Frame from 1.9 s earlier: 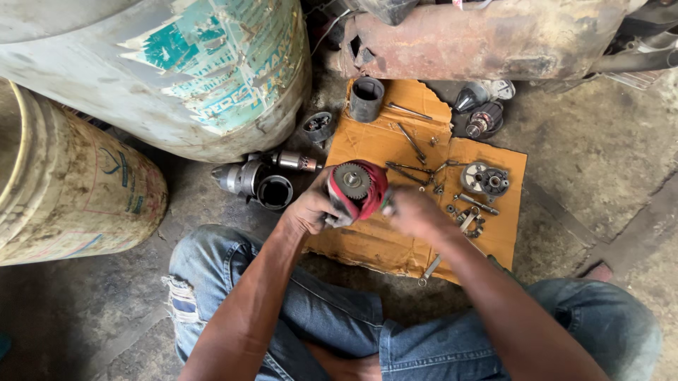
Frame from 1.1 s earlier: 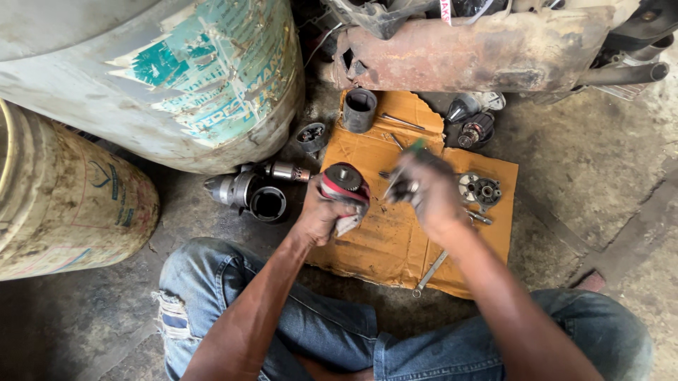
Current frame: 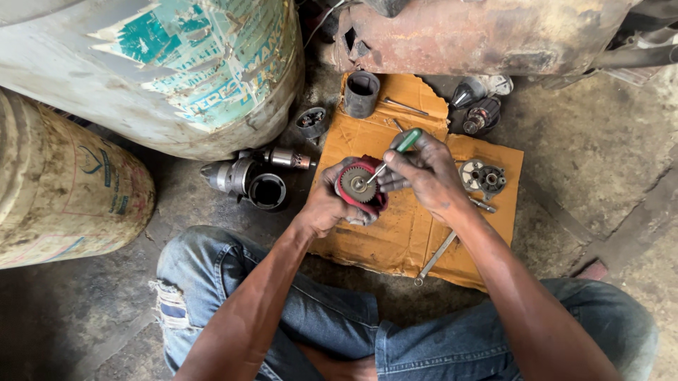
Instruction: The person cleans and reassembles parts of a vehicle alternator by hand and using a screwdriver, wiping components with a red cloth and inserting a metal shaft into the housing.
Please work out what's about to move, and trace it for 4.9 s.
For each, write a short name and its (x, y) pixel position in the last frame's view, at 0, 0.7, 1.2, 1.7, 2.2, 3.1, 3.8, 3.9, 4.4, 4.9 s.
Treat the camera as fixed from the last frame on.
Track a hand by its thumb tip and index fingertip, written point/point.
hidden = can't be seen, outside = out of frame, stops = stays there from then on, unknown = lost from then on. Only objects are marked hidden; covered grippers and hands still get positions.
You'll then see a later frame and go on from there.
red cloth: (362, 204) (368, 201) (368, 194) (360, 185) (352, 166) (340, 163) stops
small green-handled screwdriver: (394, 155) (399, 153) (393, 157) (404, 158) (401, 161) (388, 169) (389, 170) (393, 168) (387, 173) (389, 173)
left hand: (370, 219)/(371, 167) (374, 216)/(375, 168) (377, 207)/(370, 164) (366, 207)/(369, 154) (391, 203)/(356, 158) (378, 190)/(358, 164) (382, 191)/(361, 162) (382, 193)/(360, 163) (386, 194)/(358, 163) (385, 195)/(364, 163)
right hand: (389, 156)/(392, 150) (391, 159)/(393, 150) (388, 157)/(391, 149) (392, 156)/(401, 155) (391, 157)/(405, 153) (378, 172)/(387, 164) (378, 172)/(387, 167) (380, 173)/(390, 166) (378, 177)/(384, 170) (378, 181)/(386, 169)

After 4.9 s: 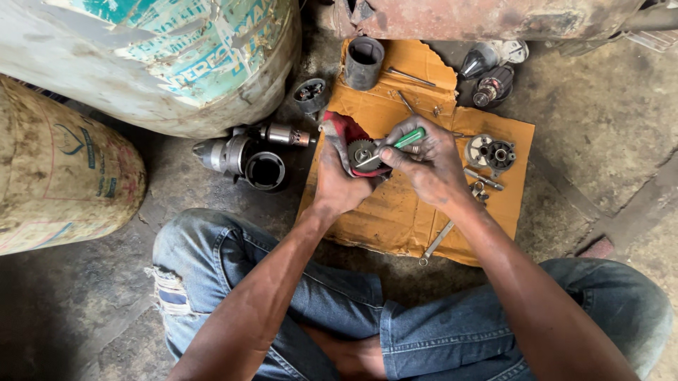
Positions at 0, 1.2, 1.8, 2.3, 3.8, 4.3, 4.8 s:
red cloth: (343, 135) (349, 137) (353, 137) (343, 135) (339, 133) (350, 132) (356, 141)
small green-handled screwdriver: (393, 146) (392, 146) (395, 142) (386, 146) (394, 142) (409, 138) (441, 107)
left hand: (388, 169)/(366, 136) (388, 177)/(363, 140) (389, 180)/(363, 137) (381, 166)/(355, 132) (378, 162)/(349, 127) (387, 175)/(359, 124) (378, 184)/(368, 141)
right hand: (381, 154)/(390, 142) (383, 156)/(387, 146) (381, 157)/(384, 146) (369, 154)/(380, 144) (379, 148)/(390, 143) (394, 140)/(400, 140) (443, 94)/(433, 108)

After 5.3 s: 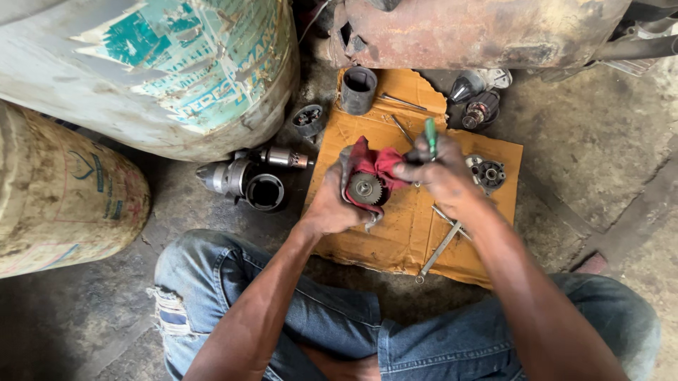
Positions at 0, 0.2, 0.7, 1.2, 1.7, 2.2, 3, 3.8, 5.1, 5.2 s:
metal starter drive gear: (364, 188) (367, 191) (370, 196) (366, 185) (366, 205) (361, 207) (355, 178) (388, 200) (413, 222) (413, 222)
red cloth: (371, 167) (370, 169) (376, 177) (369, 177) (368, 188) (365, 187) (344, 166) (357, 176) (307, 169) (308, 173)
small green-handled screwdriver: (431, 145) (416, 155) (407, 157) (419, 151) (404, 160) (396, 161) (379, 175) (399, 170) (397, 74) (376, 55)
left hand: (377, 218)/(367, 152) (379, 220)/(371, 160) (370, 223)/(353, 151) (363, 213)/(358, 162) (351, 182)/(363, 187) (355, 184)/(370, 177) (336, 173)/(347, 164) (350, 189)/(352, 146) (268, 140)/(311, 137) (279, 130)/(319, 136)
right hand: (395, 173)/(422, 158) (379, 192)/(411, 173) (379, 205)/(402, 174) (390, 173)/(412, 162) (376, 188)/(386, 170) (368, 183)/(389, 166) (338, 198)/(362, 172) (371, 174)/(365, 173) (354, 101)/(398, 76) (337, 89)/(380, 62)

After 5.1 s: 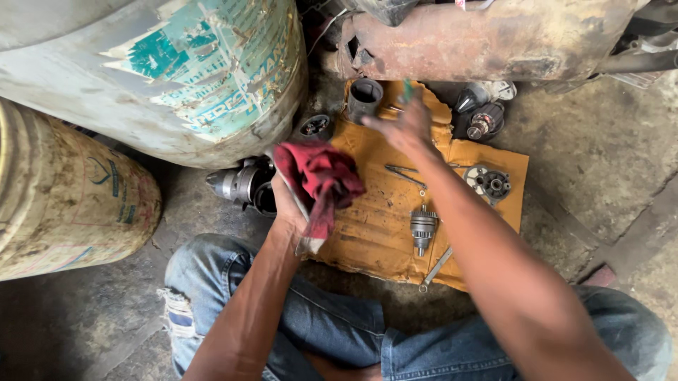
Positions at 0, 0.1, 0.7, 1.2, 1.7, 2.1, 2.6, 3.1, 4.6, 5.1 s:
red cloth: (319, 182) (320, 186) (350, 199) (359, 214) (360, 214) (383, 198) (361, 203) (369, 199) (373, 241) (363, 246)
small green-handled screwdriver: (407, 93) (386, 72) (424, 129) (407, 207) (399, 227) stops
gray cylindrical metal housing: (364, 101) (364, 101) (397, 184) (343, 195) (349, 196) (350, 199) (350, 201) (361, 202) (367, 217) (361, 217)
left hand: (284, 154)/(324, 152) (294, 146)/(331, 152) (333, 163)/(366, 170) (303, 154)/(359, 169) (312, 158)/(360, 176) (320, 164)/(352, 166) (329, 169)/(360, 165) (336, 174)/(366, 180) (329, 167)/(354, 185) (321, 181)/(325, 201)
right hand: (365, 118)/(407, 95) (349, 106)/(390, 81) (402, 170)/(406, 148) (405, 197)/(412, 196) (383, 171)/(386, 188) (397, 161)/(394, 166) (339, 205)/(367, 168) (381, 175)/(376, 184) (394, 171)/(360, 190) (389, 181)/(377, 193)

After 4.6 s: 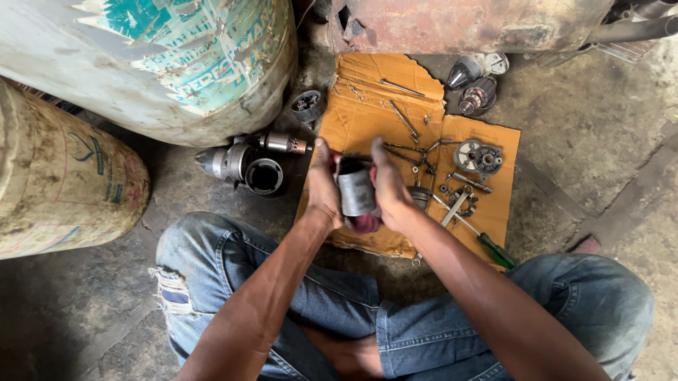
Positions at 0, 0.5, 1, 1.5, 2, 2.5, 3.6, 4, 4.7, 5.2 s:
red cloth: (362, 215) (353, 221) (361, 169) (365, 215) (329, 187) (359, 186) (457, 173) (475, 176) stops
small green-handled screwdriver: (382, 183) (382, 183) (382, 183) (382, 183) (382, 183) (382, 183) (382, 183) (381, 187) (410, 207) (418, 220)
gray cylindrical metal housing: (356, 190) (350, 192) (392, 158) (357, 185) (330, 173) (345, 188) (336, 173) (326, 164) (344, 183) (331, 207)
left hand: (314, 139)/(341, 157) (308, 155)/(313, 176) (338, 144)/(355, 153) (322, 148)/(362, 155) (299, 149)/(334, 152) (328, 143)/(355, 149) (311, 134)/(345, 147) (299, 139)/(334, 140) (358, 185)/(334, 165) (323, 237)/(332, 194)
right hand: (382, 142)/(348, 164) (377, 153)/(365, 166) (410, 116)/(382, 125) (376, 138)/(365, 166) (338, 179)/(343, 159) (372, 143)/(369, 163) (435, 155)/(444, 147) (376, 178)/(387, 165) (404, 189)/(395, 186) (389, 200)/(384, 199)

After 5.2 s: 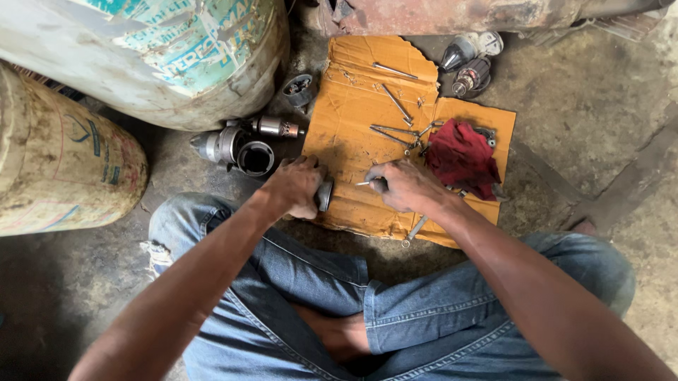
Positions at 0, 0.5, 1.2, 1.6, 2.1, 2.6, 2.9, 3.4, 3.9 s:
small green-handled screwdriver: (375, 183) (366, 170) (357, 170) (357, 170) (367, 187) (374, 169) (374, 167) (367, 188) (370, 170)
gray cylindrical metal housing: (319, 193) (328, 178) (334, 185) (336, 186) (337, 173) stops
left hand: (310, 221)/(320, 180) (325, 202)/(334, 162) (324, 210)/(329, 179) (326, 210)/(327, 186) (333, 191)/(343, 151) (330, 194)/(347, 151) (335, 192)/(345, 148) (332, 192)/(343, 149) (331, 193)/(346, 157)
right hand: (376, 186)/(372, 185) (369, 179)/(365, 171) (372, 176)/(361, 168) (375, 175)/(366, 171) (361, 186)/(360, 180) (372, 177)/(373, 175) (378, 177)/(374, 176) (364, 194)/(358, 188) (368, 181)/(367, 178)

